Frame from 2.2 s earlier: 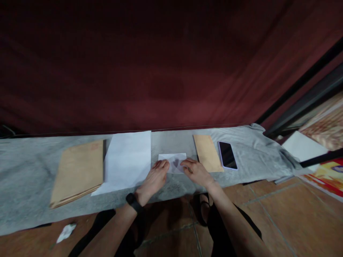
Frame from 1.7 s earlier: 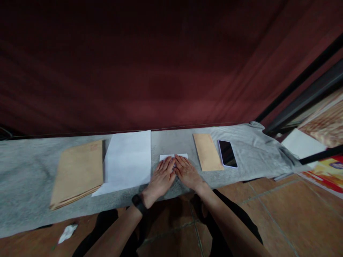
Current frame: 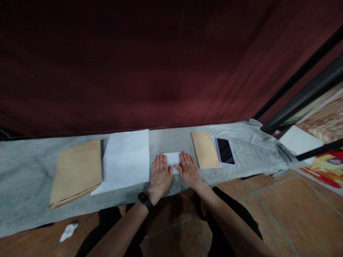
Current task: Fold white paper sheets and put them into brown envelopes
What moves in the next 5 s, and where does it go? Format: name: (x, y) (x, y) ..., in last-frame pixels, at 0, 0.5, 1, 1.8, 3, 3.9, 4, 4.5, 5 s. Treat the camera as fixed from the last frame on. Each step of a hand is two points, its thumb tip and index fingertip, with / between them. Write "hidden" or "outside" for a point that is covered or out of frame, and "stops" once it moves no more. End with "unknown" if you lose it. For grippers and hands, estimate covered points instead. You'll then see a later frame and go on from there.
folded white paper sheet: (173, 161) (166, 171) (166, 171) (166, 171) (166, 171) (166, 171) (166, 171) (166, 171) hidden
brown envelope: (79, 171) (79, 171) (79, 171) (73, 167) (76, 150) (152, 154) (151, 154) (159, 154) (156, 171)
left hand: (170, 168)/(164, 157) (141, 158)/(133, 150) (93, 170)/(66, 175) (91, 171)/(54, 179) (94, 156)/(93, 152) (158, 159)/(158, 155) (160, 160)/(160, 156) (175, 179)/(176, 181) (170, 189)/(170, 157)
right hand: (177, 166)/(181, 154) (179, 166)/(183, 154) (179, 166)/(183, 154) (179, 166)/(183, 154) (180, 165)/(183, 154) (175, 161)/(173, 160) (175, 160)/(174, 159) (182, 155)/(180, 153) (177, 165)/(175, 163)

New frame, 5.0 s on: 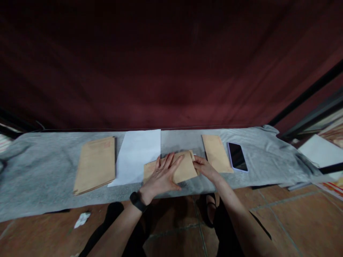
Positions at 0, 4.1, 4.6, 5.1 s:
brown envelope: (171, 168) (189, 179) (187, 179) (177, 168)
left hand: (181, 189)/(182, 157) (176, 191)/(185, 166) (179, 188)/(191, 170) (171, 176)/(180, 157)

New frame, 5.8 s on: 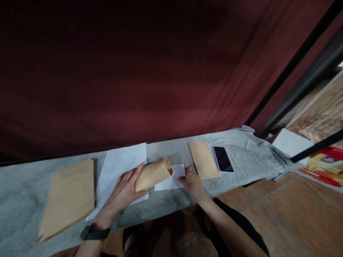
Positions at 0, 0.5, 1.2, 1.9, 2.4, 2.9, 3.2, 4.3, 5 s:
folded white paper sheet: (173, 180) (169, 183) (185, 154) (182, 166) stops
brown envelope: (148, 177) (149, 177) (149, 177) (150, 175) (153, 174) (160, 174) (161, 173) (164, 176) (164, 175)
left hand: (143, 189)/(143, 165) (144, 190)/(145, 165) (147, 192)/(145, 165) (146, 188)/(142, 162) (149, 187)/(146, 162) (157, 186)/(154, 161) (158, 185)/(155, 161) (164, 189)/(165, 165) (164, 187)/(164, 164)
right hand: (181, 178)/(185, 172) (179, 179)/(183, 173) (199, 158)/(202, 160) (192, 166)/(194, 169) (191, 165)/(194, 170) (181, 167)/(181, 175) (180, 167)/(179, 174) (176, 171)/(176, 177) (177, 172)/(178, 164)

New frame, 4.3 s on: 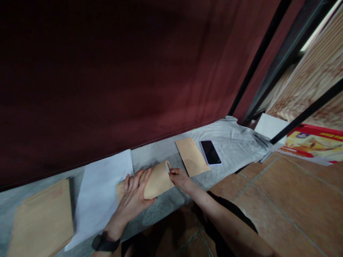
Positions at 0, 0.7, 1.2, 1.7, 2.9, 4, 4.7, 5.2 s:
brown envelope: (151, 183) (151, 182) (151, 183) (156, 163) (160, 174) stops
left hand: (153, 196)/(150, 170) (153, 194)/(149, 170) (153, 194)/(150, 170) (144, 180)/(135, 170) (155, 179)/(148, 170) (166, 163)/(166, 154) (175, 204)/(173, 189) (164, 205)/(169, 195)
right hand: (163, 175)/(164, 181) (165, 175)/(166, 166) (163, 176)/(163, 174) (174, 164)/(172, 162) (172, 180)/(171, 180) (174, 176)/(172, 171) (174, 182)/(171, 177) (172, 196)/(167, 183)

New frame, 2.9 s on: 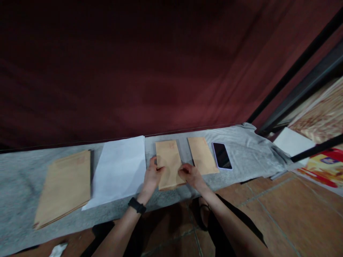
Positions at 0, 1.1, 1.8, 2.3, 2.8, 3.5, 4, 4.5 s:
left hand: (164, 168)/(158, 158) (176, 155)/(177, 147) (180, 196)/(180, 182) (170, 194)/(175, 186) (172, 192)/(177, 185) (171, 191)/(176, 185) (171, 192)/(177, 187) (164, 190)/(171, 186)
right hand: (180, 172)/(179, 172) (182, 170)/(180, 165) (182, 175)/(180, 170) (178, 188)/(175, 174) (177, 184)/(172, 177) (161, 155)/(158, 147) (161, 172)/(157, 168) (170, 191)/(166, 184)

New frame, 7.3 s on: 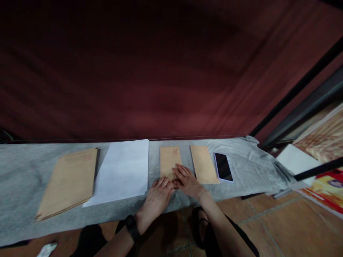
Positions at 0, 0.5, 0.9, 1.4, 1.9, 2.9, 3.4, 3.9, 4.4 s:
brown envelope: (171, 165) (171, 162) (172, 168) (172, 165) (173, 166) (172, 167) (172, 167) (174, 166) (176, 156)
left hand: (171, 189)/(173, 189) (171, 177)/(174, 167) (182, 157)/(183, 149) (179, 176)/(182, 166) (174, 188)/(178, 182) (168, 185)/(167, 174) (168, 185)/(161, 168) (174, 182)/(170, 179) (179, 177)/(176, 170)
right hand: (175, 183)/(172, 170) (173, 185)/(174, 170) (178, 187)/(172, 179) (180, 187)/(176, 191) (183, 191)/(177, 188) (181, 184)/(179, 185) (180, 185)/(178, 185) (175, 192)/(170, 177) (186, 170)/(180, 167)

